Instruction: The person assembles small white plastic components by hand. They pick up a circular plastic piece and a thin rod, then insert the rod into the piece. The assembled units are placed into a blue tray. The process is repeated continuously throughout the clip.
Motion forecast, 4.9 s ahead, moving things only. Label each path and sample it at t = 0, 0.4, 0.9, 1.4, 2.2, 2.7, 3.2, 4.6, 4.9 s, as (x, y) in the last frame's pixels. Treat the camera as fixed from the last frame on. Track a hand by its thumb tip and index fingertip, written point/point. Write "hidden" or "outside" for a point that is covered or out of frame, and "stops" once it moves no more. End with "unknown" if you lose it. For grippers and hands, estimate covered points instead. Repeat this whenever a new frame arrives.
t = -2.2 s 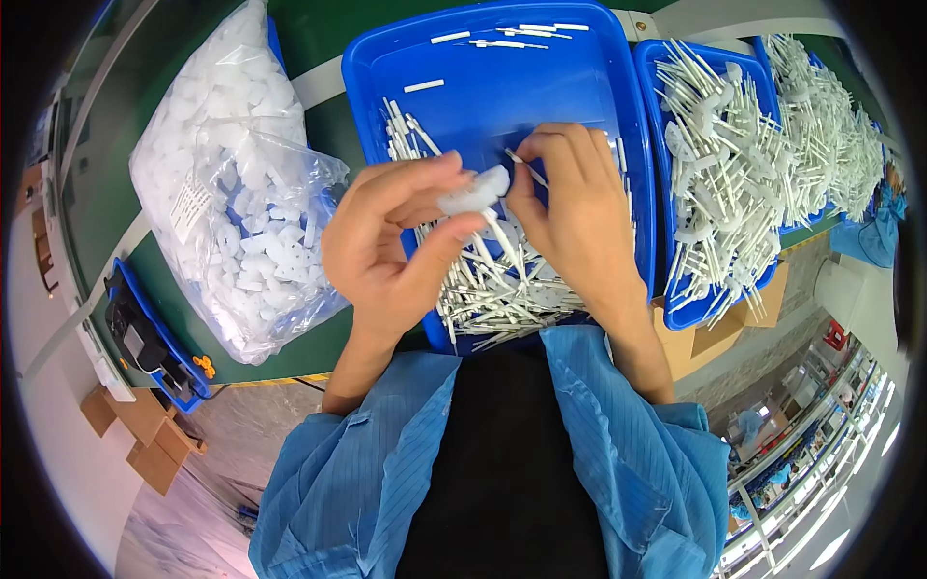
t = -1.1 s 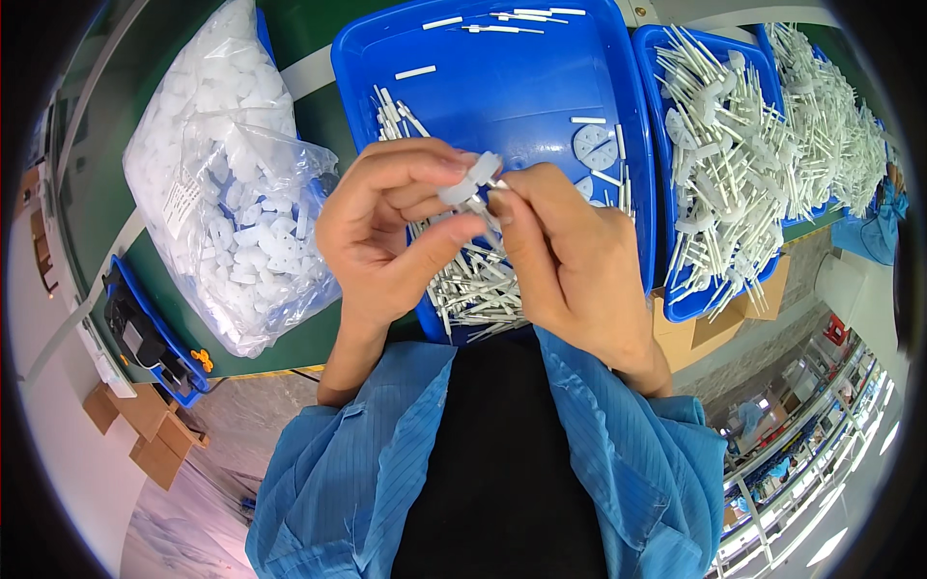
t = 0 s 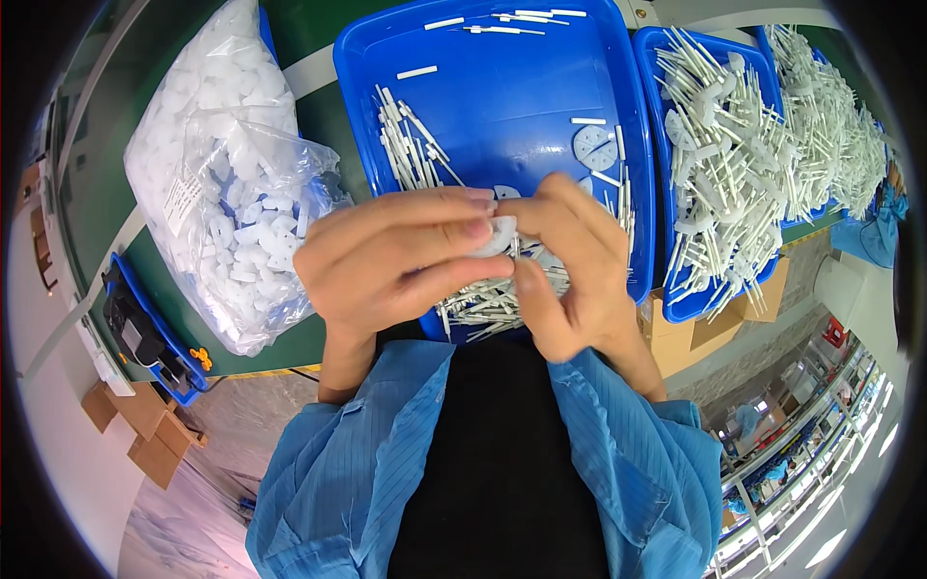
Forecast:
white half-round plastic piece with rods: (495, 236) (580, 245) hidden hidden hidden hidden hidden hidden hidden
white half-round plastic piece: hidden (455, 228) (446, 220) (356, 158) (378, 221) (382, 162) (438, 160) (458, 190) (460, 214)
thin white rod: hidden hidden hidden hidden (466, 206) (457, 229) (470, 195) (480, 209) (480, 226)
left hand: (491, 258)/(475, 218) (485, 286)/(434, 224) (445, 229)/(445, 200) (359, 174)/(374, 117) (447, 205)/(428, 186) (392, 171)/(421, 127) (415, 174)/(422, 134) (450, 222)/(422, 185) (452, 219)/(435, 189)
right hand: (498, 247)/(502, 219) (625, 222)/(584, 206) (856, 228)/(842, 192) (447, 150)/(450, 119) (460, 238)/(464, 217) (464, 241)/(447, 224) (459, 216)/(474, 199) (472, 239)/(480, 222) (474, 255)/(473, 253)

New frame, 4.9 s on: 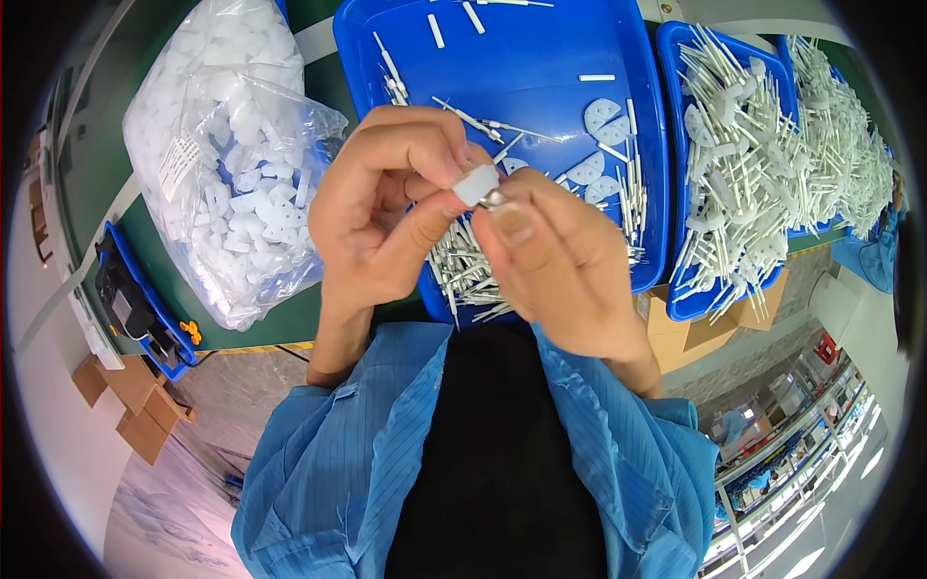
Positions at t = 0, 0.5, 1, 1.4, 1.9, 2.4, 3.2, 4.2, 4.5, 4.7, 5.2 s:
white half-round plastic piece: (475, 184) (480, 212) (510, 204) (495, 179) (496, 176) (498, 205) (340, 172) (429, 149) (441, 149) (449, 154) (458, 178)
thin white rod: (494, 200) (495, 231) hidden hidden hidden hidden (369, 235) (423, 222) (451, 229) (436, 229) hidden
left hand: (464, 191)/(450, 156) (456, 207)/(447, 201) (511, 269)/(477, 194) (501, 235)/(481, 168) (508, 221)/(481, 161) (502, 254)/(462, 213) (311, 248)/(306, 168) (381, 163)/(392, 133) (394, 172)/(411, 137) (409, 175)/(422, 140) (458, 215)/(425, 160)
right hand: (487, 230)/(485, 228) (475, 250)/(486, 229) (501, 239)/(507, 203) (498, 231)/(504, 197) (497, 227)/(506, 195) (501, 261)/(501, 232) (490, 122)/(510, 119) (473, 203)/(464, 184) (461, 208)/(482, 199) (466, 222)/(482, 211) (465, 229)/(468, 195)

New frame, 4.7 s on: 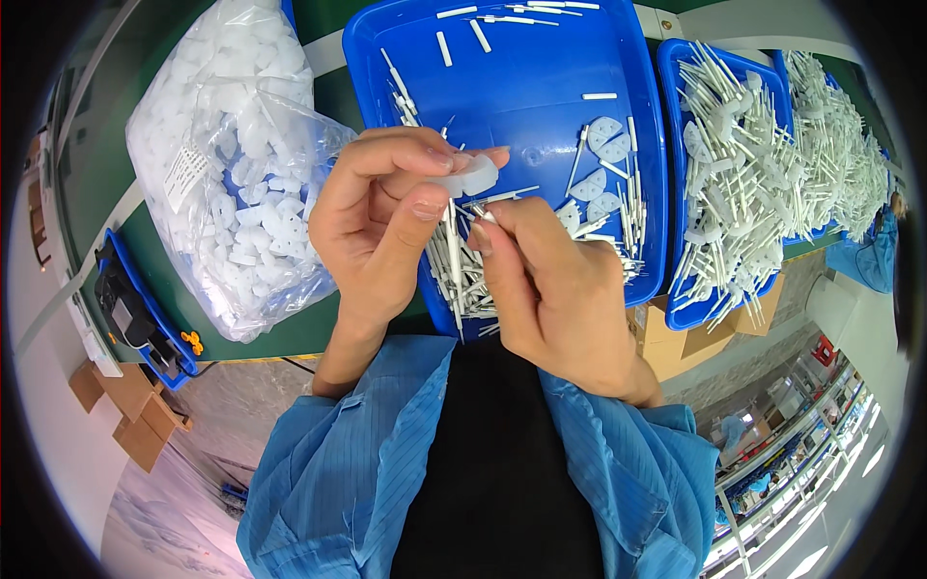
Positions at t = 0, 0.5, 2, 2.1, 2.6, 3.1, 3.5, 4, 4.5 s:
white half-round plastic piece: (466, 177) (475, 200) (332, 139) (335, 135) (402, 128) (452, 155) (454, 201) (469, 231) (499, 237)
thin white rod: (453, 249) hidden (352, 229) (352, 221) (395, 213) (467, 213) hidden hidden hidden
thin white rod: (485, 216) (494, 216) (344, 210) (348, 205) (401, 210) (476, 219) hidden hidden hidden
thin white rod: hidden hidden hidden hidden (507, 160) (483, 168) (482, 210) (486, 242) hidden
left hand: (430, 197)/(438, 161) (473, 235)/(443, 182) (294, 181)/(273, 131) (295, 167)/(288, 119) (363, 152)/(372, 109) (426, 188)/(416, 141) (453, 229)/(422, 181) (479, 265)/(450, 213) (505, 271)/(474, 211)
right hand: (478, 241)/(494, 230) (479, 248)/(482, 215) (452, 126)/(488, 146) (439, 131)/(474, 147) (495, 176)/(504, 157) (480, 193)/(486, 180) (479, 241)/(470, 234) (468, 254)/(482, 219) (508, 240)/(498, 212)

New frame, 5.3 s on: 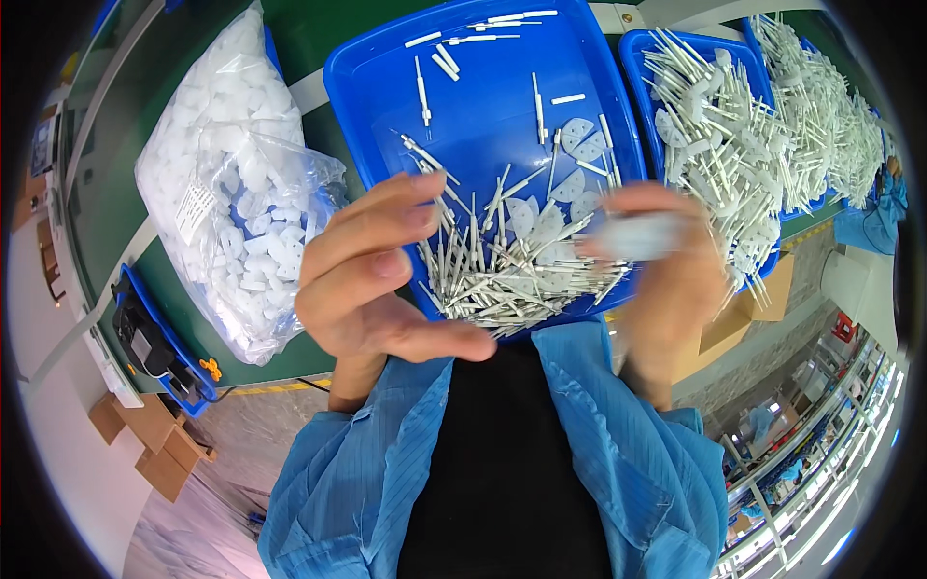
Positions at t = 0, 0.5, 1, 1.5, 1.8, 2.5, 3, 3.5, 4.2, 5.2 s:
white half-round plastic piece: hidden hidden hidden (529, 207) (533, 196) (520, 207) (479, 175) (487, 177) (473, 170) (478, 191)
thin white rod: (539, 109) (539, 109) (508, 130) (657, 162) (572, 191) (579, 191) (516, 221) (509, 212) (495, 205) (500, 206)
left hand: (497, 330)/(412, 240) (470, 308)/(441, 255) (497, 230)/(486, 197) (532, 224)/(537, 195) (526, 198)/(544, 166) (507, 220)/(514, 160) (457, 186)/(453, 142) (468, 199)/(458, 167) (452, 187)/(449, 157) (471, 215)/(447, 184)
right hand: (701, 228)/(633, 202) (745, 177)/(745, 136) (537, 138)/(536, 128) (640, 174)/(616, 163) (569, 206)/(549, 201) (527, 213)/(539, 180) (517, 239)/(519, 214) (502, 245)/(517, 232) (494, 235)/(507, 214) (494, 238)/(496, 226)

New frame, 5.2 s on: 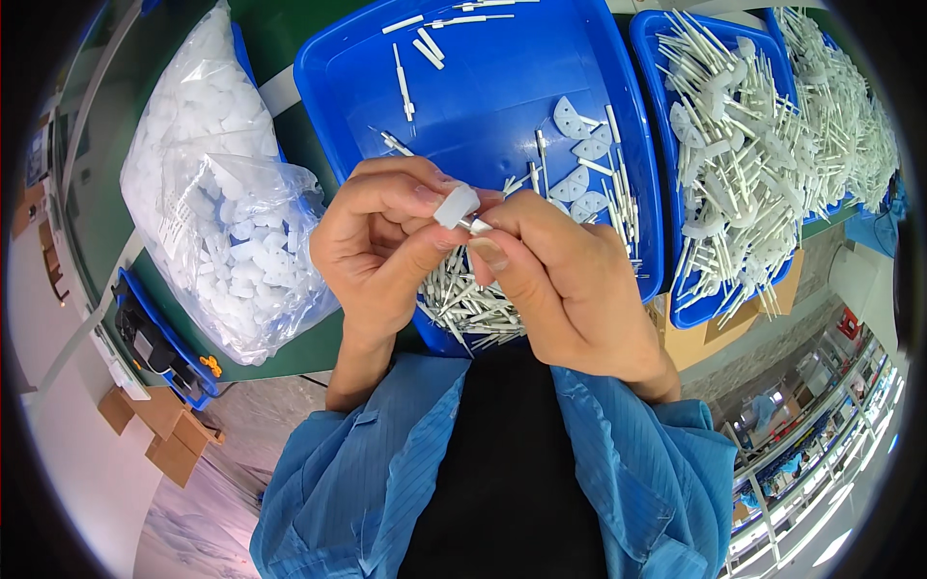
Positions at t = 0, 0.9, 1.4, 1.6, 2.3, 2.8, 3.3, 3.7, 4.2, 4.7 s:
white half-round plastic piece: (456, 206) (491, 254) (494, 235) (491, 254) (471, 287) (431, 189) (437, 186) (448, 211) (443, 243) (468, 279)
thin white rod: (479, 226) hidden hidden hidden hidden (428, 266) (452, 266) hidden hidden hidden
thin white rod: hidden hidden hidden hidden (487, 196) (507, 216) (469, 215) (472, 222) (461, 260) hidden
left hand: (450, 231)/(420, 200) (512, 302)/(475, 242) (505, 279)/(481, 264) (503, 294)/(501, 284) (486, 323)/(371, 316) (366, 205)/(388, 169) (389, 210)/(401, 173) (458, 241)/(419, 201) (440, 289)/(393, 235) (454, 339)/(401, 256)
right hand: (474, 262)/(476, 246) (500, 276)/(500, 248) (498, 271)/(492, 252) (495, 276)/(495, 265) (530, 185)/(548, 175) (505, 226)/(507, 204) (474, 244)/(476, 238) (479, 242)/(485, 229) (461, 282)/(445, 270) (436, 294)/(461, 266)

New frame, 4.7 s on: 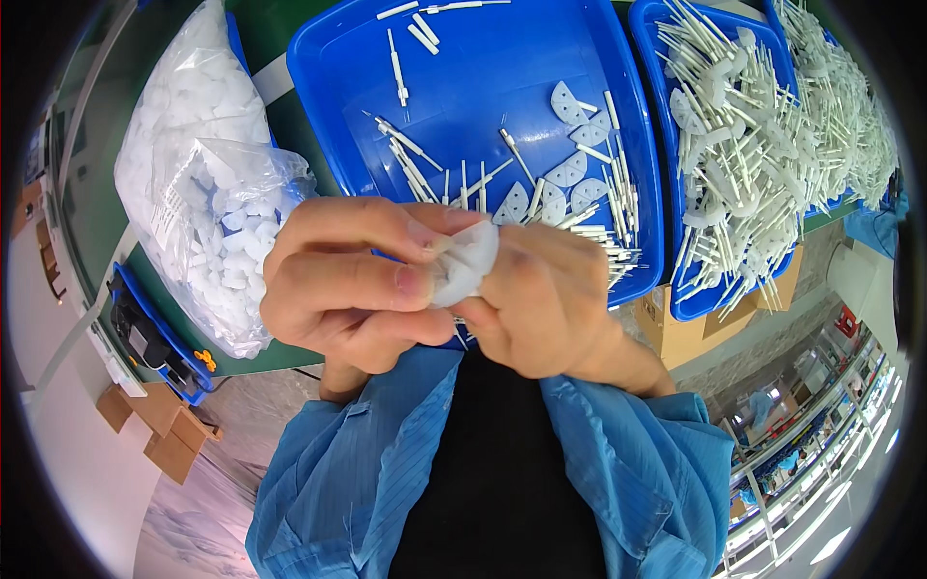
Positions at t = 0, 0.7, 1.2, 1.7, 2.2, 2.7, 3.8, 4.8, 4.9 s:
white half-round plastic piece: (463, 263) (491, 229) (399, 165) (448, 173) (472, 175) (476, 165) (434, 171) (455, 215) (458, 215)
thin white rod: hidden hidden (432, 221) hidden hidden hidden (436, 246) hidden hidden
thin white rod: hidden hidden (440, 219) hidden hidden hidden (451, 243) hidden hidden
thin white rod: hidden hidden hidden hidden (543, 228) (519, 233) (483, 207) (489, 221) (489, 222)
left hand: (450, 325)/(393, 238) (481, 273)/(449, 246) (385, 197)/(344, 164) (450, 213)/(333, 148) (470, 219)/(412, 160) (471, 205)/(425, 162) (386, 206)/(397, 165) (466, 252)/(429, 200) (463, 253)/(429, 200)
right hand: (431, 280)/(456, 251) (496, 190)/(502, 217) (508, 200)/(496, 184) (522, 178)/(515, 157) (482, 220)/(500, 178) (487, 223)/(498, 192) (484, 237)/(486, 228) (489, 249)/(502, 239) (487, 252)/(495, 241)

